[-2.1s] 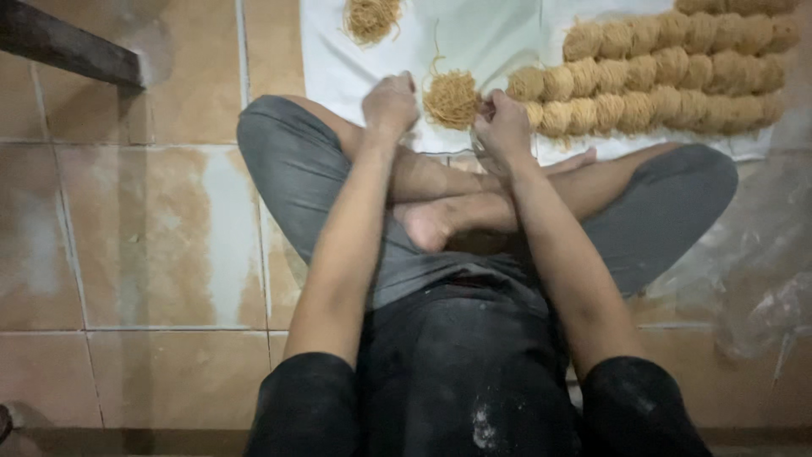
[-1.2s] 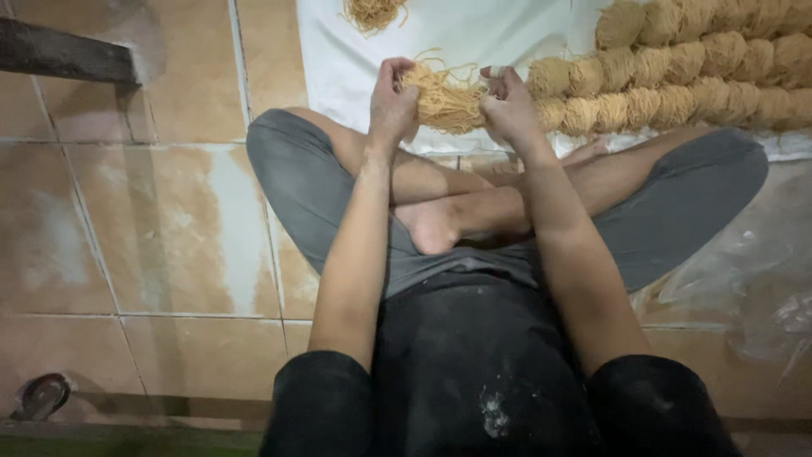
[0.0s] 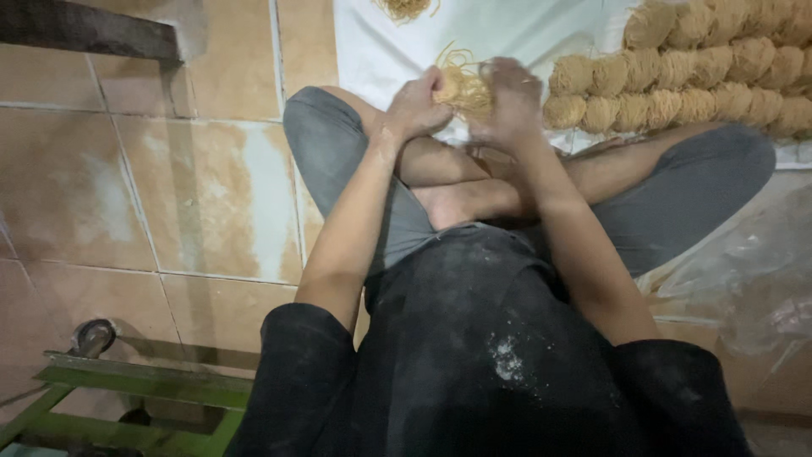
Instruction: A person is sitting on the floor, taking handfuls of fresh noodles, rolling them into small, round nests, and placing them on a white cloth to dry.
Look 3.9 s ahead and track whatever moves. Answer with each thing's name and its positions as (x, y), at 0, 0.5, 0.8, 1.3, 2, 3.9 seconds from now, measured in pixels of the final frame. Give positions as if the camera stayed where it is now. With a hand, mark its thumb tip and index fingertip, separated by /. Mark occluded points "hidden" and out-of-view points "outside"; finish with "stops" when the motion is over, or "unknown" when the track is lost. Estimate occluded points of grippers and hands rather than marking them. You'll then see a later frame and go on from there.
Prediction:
yellow noodle bunch: (462, 90) (451, 91) (470, 97) (485, 99) (492, 97) (519, 19)
left hand: (449, 114)/(442, 95) (444, 104)/(447, 65) (443, 98)/(454, 80) (489, 120)/(494, 78) (431, 95)/(438, 83) (541, 40)/(545, 49)
right hand: (470, 128)/(475, 67) (485, 110)/(472, 83) (499, 112)/(483, 86) (507, 107)/(505, 99) (553, 83)/(548, 62) (543, 29)/outside

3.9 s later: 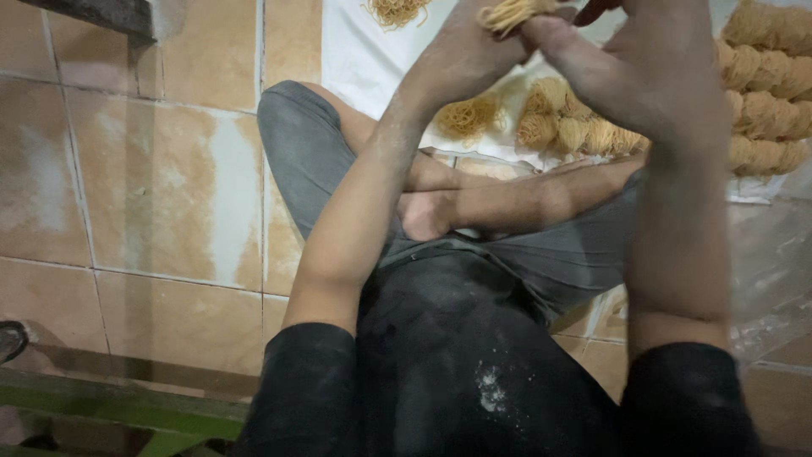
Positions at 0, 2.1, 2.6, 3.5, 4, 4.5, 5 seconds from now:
yellow noodle bunch: (510, 15) (442, 70) (460, 72) (419, 59) (457, 47) (483, 36) (499, 58)
left hand: (528, 42)/(531, 51) (489, 91)/(480, 96) (497, 86)/(491, 68) (453, 51)/(457, 80) (481, 27)/(495, 39) (525, 82)/(522, 49) outside/(571, 24)
right hand: (532, 24)/outside (426, 88)/(429, 83) (467, 86)/(469, 63) (485, 115)/(472, 107) (488, 80)/(477, 57) (508, 66)/outside (495, 74)/(522, 42)

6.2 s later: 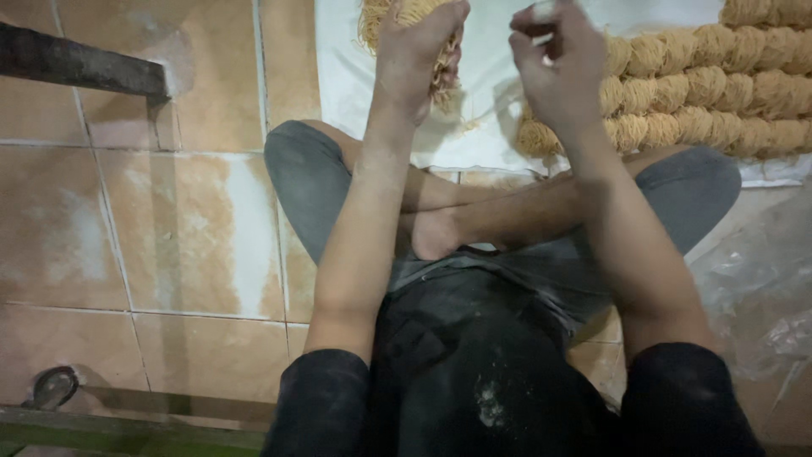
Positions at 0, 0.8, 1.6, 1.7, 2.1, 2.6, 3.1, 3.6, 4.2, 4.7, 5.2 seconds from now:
yellow noodle bunch: (431, 38) (444, 96) (440, 63) (443, 65) (454, 77) (416, 72) (356, 102) (373, 92) (441, 106) (453, 77) (460, 107)
left hand: (466, 16)/(450, 23) (446, 123)/(436, 75) (464, 83)/(459, 72) (464, 85)/(456, 74) (465, 62)/(459, 69) (434, 60)/(430, 80) (359, 80)/(360, 105) (363, 57)/(372, 66) (460, 71)/(461, 72) (491, 108)/(492, 67) (456, 57)/(489, 89)
right hand: (515, 47)/(513, 41) (492, 115)/(494, 117) (519, 133)/(528, 128) (519, 136)/(523, 128) (468, 118)/(483, 114) (443, 87)/(450, 83) (439, 93)/(446, 93) (477, 92)/(479, 93) (465, 90)/(463, 46) (460, 134)/(459, 57) (461, 130)/(463, 92)

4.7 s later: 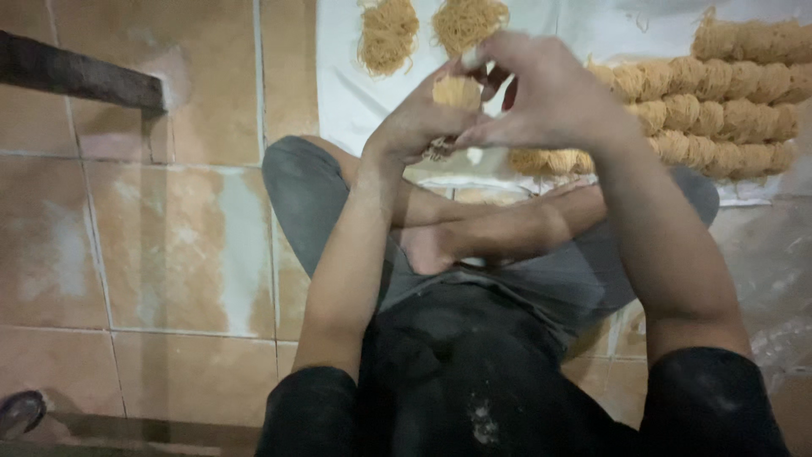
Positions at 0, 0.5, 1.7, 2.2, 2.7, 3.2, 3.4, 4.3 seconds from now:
yellow noodle bunch: (455, 96) (459, 125) (452, 137) (452, 135) (438, 128) (434, 144) (444, 147) (433, 166)
left hand: (490, 126)/(491, 88) (457, 78)/(487, 108) (465, 101)/(468, 101) (438, 93)/(455, 116) (433, 101)/(443, 120) (429, 105)/(448, 138) (435, 107)/(442, 126) (435, 137)/(445, 150)
right hand: (462, 150)/(461, 78) (460, 147)/(461, 111) (465, 154)/(470, 110) (452, 163)/(454, 127) (447, 149)/(451, 139) (441, 170)/(452, 143) (445, 174)/(437, 136) (446, 199)/(441, 160)

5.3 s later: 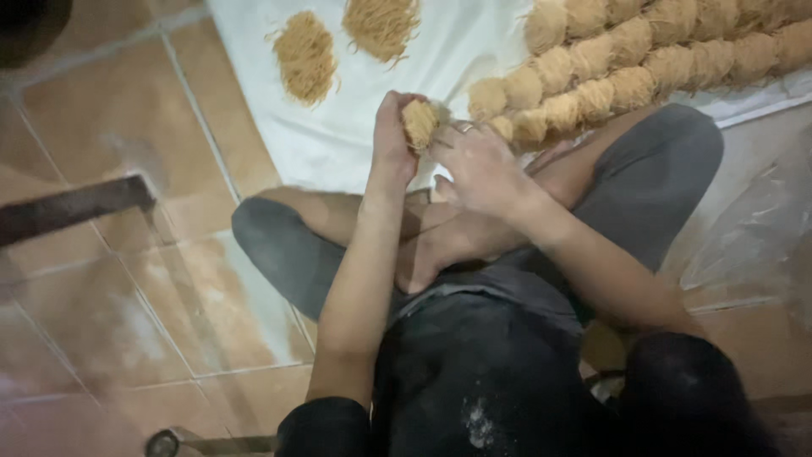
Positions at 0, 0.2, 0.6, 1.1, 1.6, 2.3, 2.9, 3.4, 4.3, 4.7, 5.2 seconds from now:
yellow noodle bunch: (420, 124) (462, 81) (519, 47) (518, 40) (513, 58) (512, 58) (510, 54) stops
yellow noodle bunch: (381, 24) (381, 24) (381, 24) (381, 24) (381, 24) (381, 24) (375, 23) (397, 96) (404, 124) (409, 121) (400, 142)
left hand: (411, 98)/(425, 107) (457, 56)/(467, 64) (512, 11)/(521, 30) (500, 5)/(513, 26) (501, 60)/(504, 50) (504, 72)/(500, 54) (361, 177)/(345, 166) (381, 172)/(343, 155) (403, 184)/(402, 180) (381, 154)/(372, 144) (349, 166)/(343, 157)
right hand: (437, 189)/(435, 165) (508, 126)/(502, 107) (569, 70)/(572, 53) (528, 65)/(521, 28) (526, 60)/(513, 51) (522, 56)/(512, 48) (364, 75)/outside (387, 132)/(375, 98) (414, 168)/(402, 140) (409, 163)/(423, 128) (421, 157)/(409, 128)

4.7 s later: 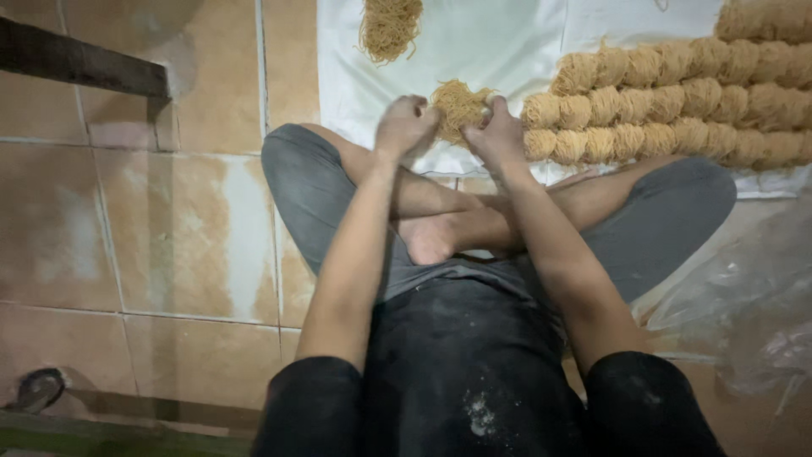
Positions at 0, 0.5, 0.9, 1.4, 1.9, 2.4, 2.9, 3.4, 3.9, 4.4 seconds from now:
yellow noodle bunch: (458, 109) (444, 124) (453, 121) (434, 127) (440, 126) (443, 125) (461, 118) (460, 104) (450, 106) (446, 103)
left hand: (440, 120)/(428, 112) (407, 119)/(402, 111) (438, 132)/(426, 125) (388, 120)/(391, 107) (411, 127)/(415, 94) (398, 128)/(405, 111) (436, 129)/(433, 116) (433, 116)/(445, 96) (437, 106)/(437, 82) (414, 131)/(417, 101)
right hand: (462, 137)/(482, 112) (476, 134)/(471, 106) (469, 136)/(470, 113) (457, 125)/(461, 101) (452, 111)/(436, 87) (459, 151)/(468, 107) (477, 111)/(471, 111) (483, 104)/(467, 88) (467, 121)/(452, 88) (456, 108)/(433, 68)

